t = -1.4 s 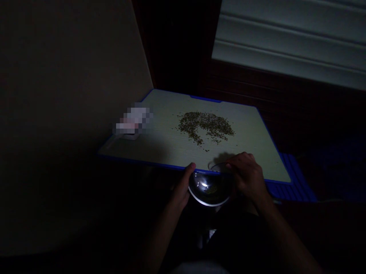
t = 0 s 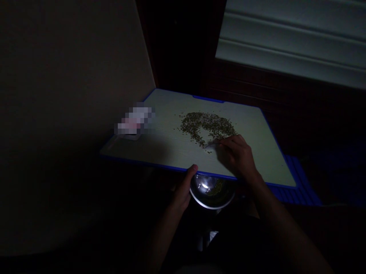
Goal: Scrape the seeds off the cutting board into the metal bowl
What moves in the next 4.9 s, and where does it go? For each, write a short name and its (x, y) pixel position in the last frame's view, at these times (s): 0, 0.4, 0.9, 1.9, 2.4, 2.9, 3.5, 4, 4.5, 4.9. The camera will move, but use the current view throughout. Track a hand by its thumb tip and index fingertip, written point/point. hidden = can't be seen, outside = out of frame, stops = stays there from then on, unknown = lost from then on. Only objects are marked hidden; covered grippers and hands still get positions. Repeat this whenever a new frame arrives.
clear plastic scraper: (214, 145) (214, 147) (214, 148) (212, 160) (217, 159) (217, 164) (212, 165) (214, 157) (214, 166) (216, 151)
right hand: (222, 147)/(217, 145) (222, 147)/(216, 145) (223, 149)/(217, 147) (220, 158)/(214, 158) (224, 157)/(221, 159) (224, 159)/(221, 162) (221, 162)/(216, 164) (225, 156)/(221, 156) (222, 161)/(219, 164) (226, 150)/(222, 150)

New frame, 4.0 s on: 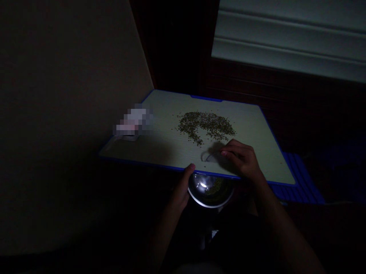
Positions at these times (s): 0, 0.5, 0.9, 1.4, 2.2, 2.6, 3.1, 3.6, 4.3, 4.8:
clear plastic scraper: (211, 156) (211, 165) (214, 150) (211, 163) (237, 131) (233, 126) (227, 120) (232, 127) (226, 135) (217, 139)
right hand: (222, 154)/(218, 154) (219, 160)/(216, 162) (223, 149)/(219, 149) (218, 159)/(215, 162) (247, 133)/(246, 130) (240, 128)/(240, 124) (235, 118)/(232, 118) (234, 127)/(230, 126) (231, 137)/(227, 135) (222, 140)/(217, 138)

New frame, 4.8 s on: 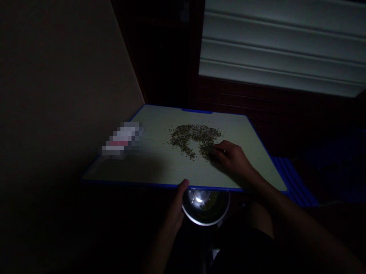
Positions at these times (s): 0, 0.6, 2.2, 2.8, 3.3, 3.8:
clear plastic scraper: (209, 151) (201, 157) (197, 165) (201, 175) (204, 180) (211, 178)
left hand: (186, 179)/(186, 178) (186, 179)/(187, 177) (187, 179)/(189, 176) (187, 179)/(192, 178) (187, 179)/(195, 181) unknown
right hand: (214, 152)/(210, 150) (207, 161)/(200, 158) (208, 169)/(198, 165) (213, 175)/(202, 172) (215, 180)/(207, 179) (225, 179)/(217, 176)

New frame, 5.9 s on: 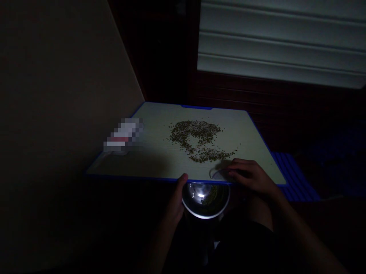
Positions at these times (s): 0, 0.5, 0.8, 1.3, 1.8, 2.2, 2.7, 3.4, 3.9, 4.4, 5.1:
clear plastic scraper: (218, 174) (226, 156) (219, 156) (217, 159) (217, 159) (216, 162) (212, 172) (214, 159) (210, 160) (210, 162) (208, 175)
right hand: (229, 175)/(224, 173) (235, 159)/(230, 156) (228, 160)/(222, 156) (227, 161)/(222, 158) (226, 163)/(220, 159) (224, 165)/(217, 161) (223, 174)/(215, 171) (224, 162)/(218, 158) (221, 163)/(215, 159) (218, 167)/(210, 163) (219, 174)/(211, 171)

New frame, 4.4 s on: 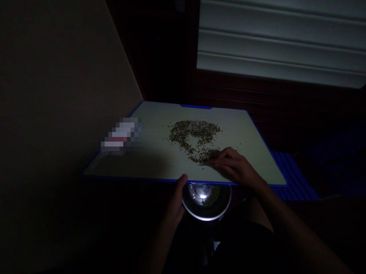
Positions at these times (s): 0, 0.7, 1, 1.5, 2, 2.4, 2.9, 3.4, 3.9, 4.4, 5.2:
clear plastic scraper: (210, 163) (208, 175) (208, 176) (215, 160) (210, 159) (208, 162) (208, 169) (208, 173) (222, 156) (222, 153) (219, 155)
right hand: (218, 167)/(210, 163) (219, 174)/(211, 171) (219, 176)/(210, 171) (223, 163)/(217, 159) (219, 164)/(212, 159) (219, 167)/(212, 162) (219, 171)/(211, 167) (218, 174)/(210, 171) (230, 156)/(226, 156) (231, 153)/(225, 151) (228, 158)/(221, 155)

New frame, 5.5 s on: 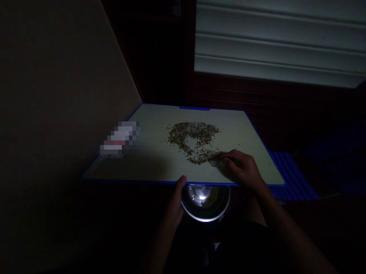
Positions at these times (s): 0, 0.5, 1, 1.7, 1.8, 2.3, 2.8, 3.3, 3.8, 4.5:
clear plastic scraper: (216, 161) (216, 164) (218, 166) (215, 174) (215, 174) (218, 164) (215, 175) (216, 165) (210, 170) (205, 174)
right hand: (225, 160)/(220, 158) (224, 163)/(220, 163) (227, 164)/(223, 165) (222, 172)/(221, 174) (223, 171)/(221, 173) (226, 162)/(223, 164) (222, 169)/(220, 173) (224, 160)/(221, 163) (217, 166)/(212, 168) (210, 168)/(206, 171)

